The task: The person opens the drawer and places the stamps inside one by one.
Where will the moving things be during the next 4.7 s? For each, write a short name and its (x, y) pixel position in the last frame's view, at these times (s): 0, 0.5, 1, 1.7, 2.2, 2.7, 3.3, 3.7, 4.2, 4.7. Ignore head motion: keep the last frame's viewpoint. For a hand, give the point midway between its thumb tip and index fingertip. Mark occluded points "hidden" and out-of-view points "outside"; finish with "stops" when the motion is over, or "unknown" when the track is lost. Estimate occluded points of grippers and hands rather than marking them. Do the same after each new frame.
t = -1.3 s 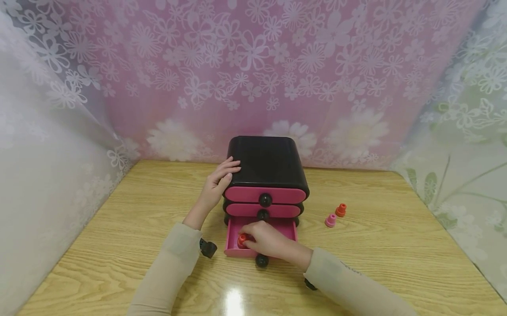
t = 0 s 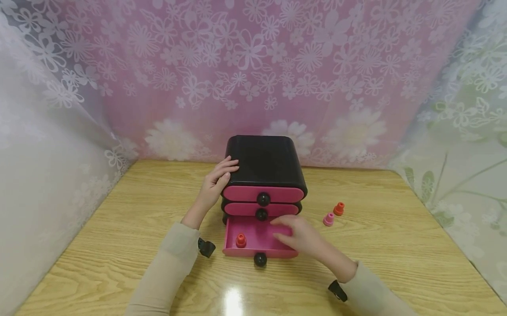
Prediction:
pink stamp: (329, 219) (329, 219) (329, 219) (329, 219) (329, 219) (329, 218) (328, 218) (329, 214) (326, 217) (313, 225)
right hand: (277, 230) (303, 223) (329, 214) (337, 210) (335, 211) (334, 217) (333, 216) (333, 212) (331, 216) (318, 224)

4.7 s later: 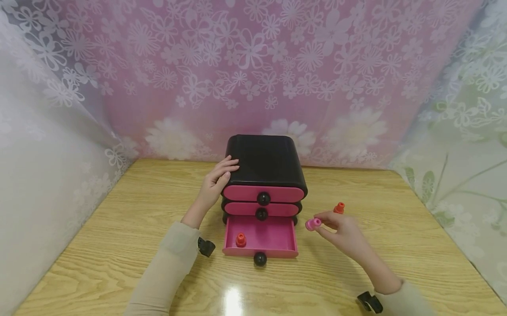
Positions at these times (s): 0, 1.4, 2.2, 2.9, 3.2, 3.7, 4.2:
pink stamp: (313, 225) (261, 236) stops
right hand: (318, 224) (266, 236) (265, 239) (265, 239) (268, 236) (279, 231) (301, 220)

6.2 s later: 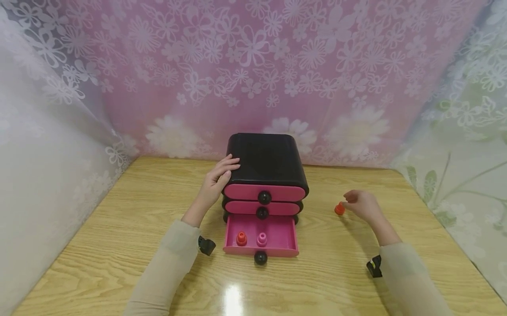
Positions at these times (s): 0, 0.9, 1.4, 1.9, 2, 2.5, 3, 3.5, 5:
red stamp: (340, 209) (340, 208) (337, 208) (326, 214) (322, 216) (303, 223) (285, 229) (281, 233) (279, 238)
right hand: (347, 199) (346, 206) (343, 207) (332, 215) (329, 216) (309, 223) (291, 229) (286, 233) (285, 235)

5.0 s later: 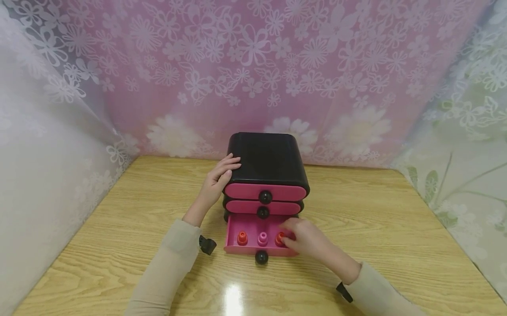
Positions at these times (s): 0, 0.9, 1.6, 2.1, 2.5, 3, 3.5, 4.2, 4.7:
pink drawer with black knob: (262, 242) (262, 242) (262, 242) (263, 240) (262, 233) (261, 224) stops
right hand: (285, 235) (261, 273) (263, 267) (265, 261) (264, 251) (264, 236) (266, 231) (288, 231) unknown

